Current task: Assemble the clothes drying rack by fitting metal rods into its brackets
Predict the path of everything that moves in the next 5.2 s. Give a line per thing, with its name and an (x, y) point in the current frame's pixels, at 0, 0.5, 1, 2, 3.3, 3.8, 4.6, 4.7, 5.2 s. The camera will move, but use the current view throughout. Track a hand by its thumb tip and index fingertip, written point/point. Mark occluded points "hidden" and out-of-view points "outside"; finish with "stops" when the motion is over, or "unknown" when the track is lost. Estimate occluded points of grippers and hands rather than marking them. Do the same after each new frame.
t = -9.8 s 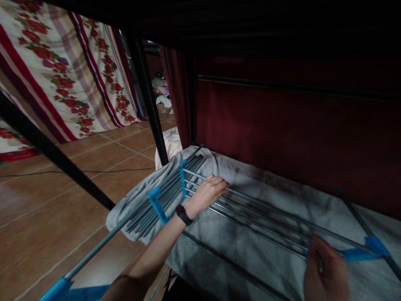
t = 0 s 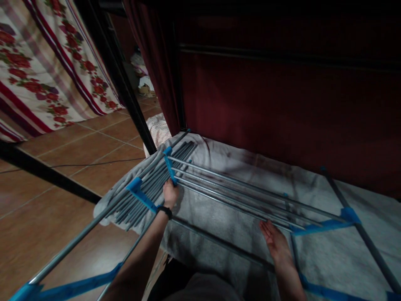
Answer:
metal drying rack frame with blue brackets: (231, 205) (231, 206) (232, 206) (232, 206) (223, 200) stops
right hand: (269, 224)/(268, 224) (269, 225)/(268, 225) (269, 225)/(268, 226) (269, 225)/(269, 226) (284, 228)/(289, 237) (284, 227)/(298, 236) (284, 228)/(297, 232) stops

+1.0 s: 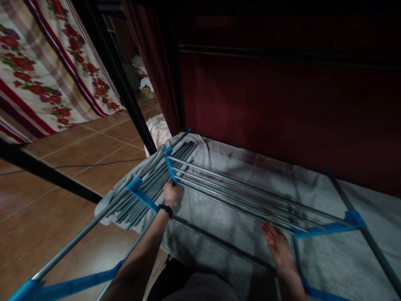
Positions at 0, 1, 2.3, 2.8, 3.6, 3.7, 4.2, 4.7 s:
metal drying rack frame with blue brackets: (232, 206) (232, 206) (223, 200) stops
right hand: (270, 225)/(269, 226) (270, 225)/(269, 226) (285, 229)/(290, 238) (284, 228)/(299, 236) (285, 228)/(298, 232) stops

